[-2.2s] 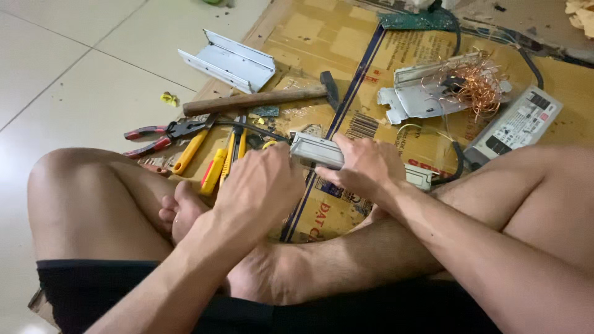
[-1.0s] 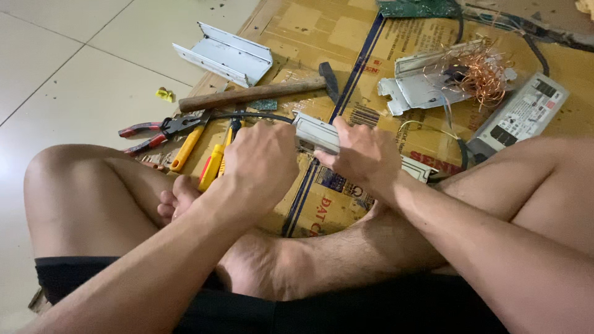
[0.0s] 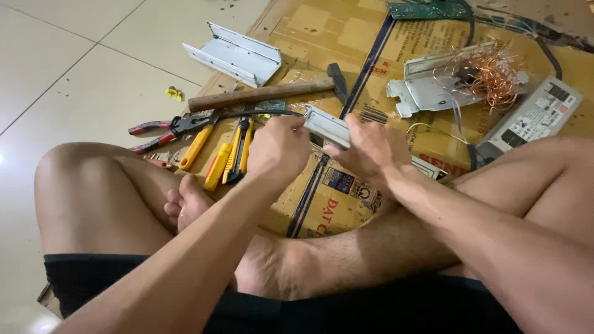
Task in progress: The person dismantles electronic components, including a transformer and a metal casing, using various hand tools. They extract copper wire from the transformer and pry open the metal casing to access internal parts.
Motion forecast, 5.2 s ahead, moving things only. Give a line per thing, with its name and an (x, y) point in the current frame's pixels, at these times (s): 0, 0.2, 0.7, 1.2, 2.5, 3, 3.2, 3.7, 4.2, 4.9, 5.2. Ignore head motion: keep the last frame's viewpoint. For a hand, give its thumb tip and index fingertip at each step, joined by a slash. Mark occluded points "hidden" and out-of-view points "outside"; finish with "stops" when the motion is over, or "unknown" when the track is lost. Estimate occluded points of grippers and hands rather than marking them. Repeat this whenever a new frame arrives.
wooden-handled screwdriver: (295, 139) (288, 143) (283, 142) (285, 144) (286, 143) (284, 142) (283, 144) (285, 139) (282, 180) (313, 206) (313, 206)
left hand: (306, 134)/(312, 125) (292, 125)/(295, 121) (286, 151)/(281, 150) (290, 132)/(300, 155) (294, 129)/(292, 162) (283, 143)/(272, 143) (297, 137)/(285, 160) (288, 124)/(291, 149) (270, 154)/(275, 165) (218, 139)/(205, 136) (166, 152)/(154, 128)
right hand: (326, 151)/(344, 137) (340, 134)/(348, 131) (341, 141)/(347, 136) (329, 151)/(343, 142) (333, 139)/(344, 135) (316, 148)/(343, 134) (323, 156)/(343, 134) (331, 140)/(344, 135) (320, 150)/(340, 131) (319, 151)/(340, 131) (317, 145)/(344, 130)

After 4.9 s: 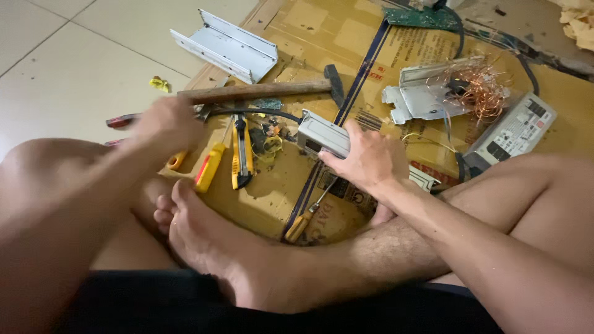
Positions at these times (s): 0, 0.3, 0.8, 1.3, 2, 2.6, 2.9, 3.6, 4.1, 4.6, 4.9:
silver metal power supply with black cable: (362, 153) (363, 153) (364, 154) (367, 154) (371, 156) (369, 151) (366, 156) (365, 154) (364, 151) (360, 133) (358, 155)
red and black pliers: (148, 123) (162, 121) (186, 118) (249, 121) (263, 131) (271, 143) (265, 132) (269, 144) (252, 142) (224, 141) (221, 124)
left hand: (216, 141)/(200, 135) (155, 150)/(142, 124) (158, 158)/(160, 141) (239, 144)/(242, 125) (266, 143)/(254, 126) (287, 153)/(274, 159) (267, 141)/(257, 131) (271, 156)/(267, 161) (265, 156)/(253, 151) (239, 161)/(228, 167) (234, 137)/(221, 130)
right hand: (320, 158)/(342, 138) (319, 152)/(346, 138) (320, 153)/(347, 139) (342, 138)/(346, 137) (352, 142)/(349, 140) (321, 149)/(347, 142) (347, 139)/(344, 142) (343, 134)/(345, 135) (342, 134)/(340, 132) (349, 154)/(333, 136) (338, 170)/(330, 149)

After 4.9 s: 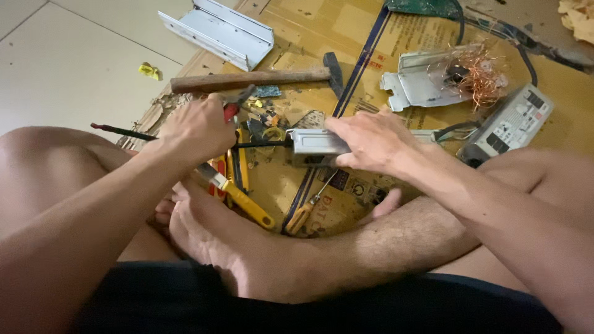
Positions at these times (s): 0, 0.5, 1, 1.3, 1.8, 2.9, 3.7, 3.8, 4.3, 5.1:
silver metal power supply with black cable: (362, 147) (380, 142) (384, 151) (388, 149) (393, 150) (388, 147) stops
wooden-handled screwdriver: (310, 204) (319, 198) (280, 164) (279, 147) (286, 145) (289, 147) (296, 146) (297, 145) (301, 145) (315, 148)
left hand: (235, 127)/(220, 120) (324, 208)/(312, 192) (293, 160)/(282, 178) (296, 153)/(289, 158) (292, 155)/(293, 159) (309, 154)/(306, 176) (306, 154)/(301, 160) (307, 152)/(301, 157) (310, 161)/(307, 159) (331, 137)/(337, 160)
right hand: (341, 162)/(333, 140) (343, 162)/(351, 138) (364, 112)/(366, 124) (352, 113)/(363, 124) (333, 161)/(358, 148) (333, 151)/(349, 137) (329, 150)/(351, 137) (326, 153)/(355, 144) (335, 139)/(356, 140) (353, 129)/(354, 133)

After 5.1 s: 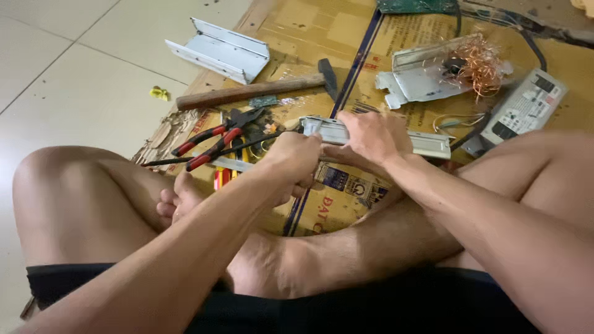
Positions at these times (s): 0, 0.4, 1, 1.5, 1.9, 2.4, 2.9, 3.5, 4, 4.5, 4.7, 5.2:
silver metal power supply with black cable: (376, 141) (376, 141) (376, 141) (376, 141) (376, 140) (375, 141) (365, 139) stops
wooden-handled screwdriver: (304, 150) (310, 151) (316, 149) (321, 150) (323, 148) (326, 150) (321, 150) (322, 150) (325, 148) (329, 149) (332, 149) (327, 153)
left hand: (312, 136)/(322, 159) (319, 152)/(311, 165) (319, 133)/(331, 155) (343, 151)/(332, 162) (323, 151)/(321, 161) (332, 136)/(334, 156) (325, 160)/(314, 157) (330, 159)/(317, 159) (346, 154)/(327, 161) (342, 146)/(327, 155) (346, 145)/(340, 159) (333, 157)/(322, 163)
right hand: (342, 129)/(344, 133) (343, 129)/(340, 133) (351, 126)/(343, 126) (352, 122)/(342, 125) (328, 143)/(347, 132) (342, 123)/(341, 124) (346, 150)/(365, 134) (361, 135)/(361, 136) (355, 136)/(363, 136) (354, 133)/(359, 131) (363, 127)/(366, 129) (384, 147)/(379, 143)

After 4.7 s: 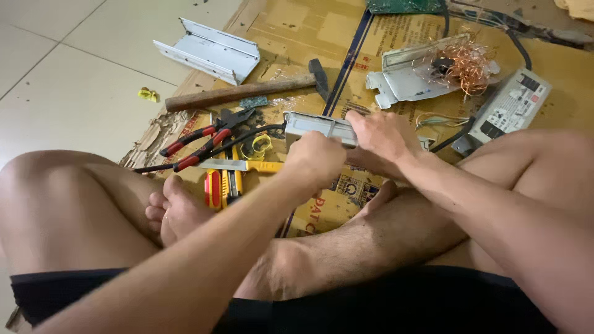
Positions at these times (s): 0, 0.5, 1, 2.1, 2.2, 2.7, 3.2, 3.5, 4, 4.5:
silver metal power supply with black cable: (354, 135) (354, 138) (342, 132) stops
wooden-handled screwdriver: (322, 148) (316, 153) (310, 140) (318, 142) (317, 144) (324, 146) (325, 146) (335, 144) (337, 143) (340, 144)
left hand: (335, 145)/(330, 158) (322, 156)/(312, 163) (310, 140)/(305, 151) (325, 148)/(322, 159) (320, 159)/(305, 160) (330, 158)/(314, 164) (328, 152)/(319, 154) (341, 133)/(343, 146) (343, 140)/(348, 156) (345, 138)/(350, 155)
right hand: (353, 127)/(356, 128) (374, 146)/(368, 142) (356, 133)/(356, 135) (348, 142)/(357, 132) (348, 141)/(355, 129) (356, 135)/(356, 134) (353, 131)/(356, 135) (352, 134)/(358, 133) (350, 138)/(356, 130) (360, 131)/(361, 130)

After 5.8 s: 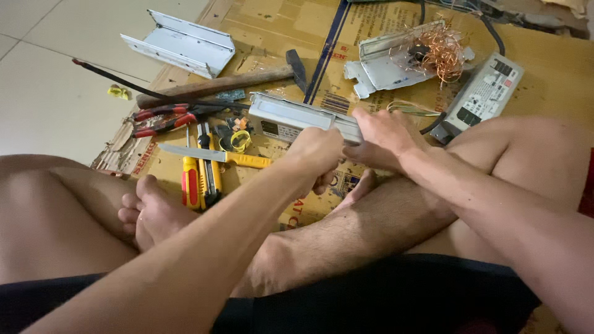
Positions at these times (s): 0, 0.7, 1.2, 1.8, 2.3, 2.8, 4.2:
silver metal power supply with black cable: (327, 124) (308, 121) (310, 122) stops
wooden-handled screwdriver: (323, 142) (299, 140) (303, 139) (312, 135) (313, 136) (316, 138) (320, 142)
left hand: (331, 140)/(338, 162) (299, 152)/(295, 144) (310, 140)/(306, 157) (316, 125)/(323, 152) (321, 118)/(328, 141) (323, 127)/(332, 152) (318, 160)/(311, 168)
right hand: (352, 134)/(353, 130) (333, 123)/(340, 139) (337, 123)/(340, 136) (335, 140)/(345, 137) (334, 135)/(339, 131) (331, 138)/(346, 131) (344, 130)/(347, 122)

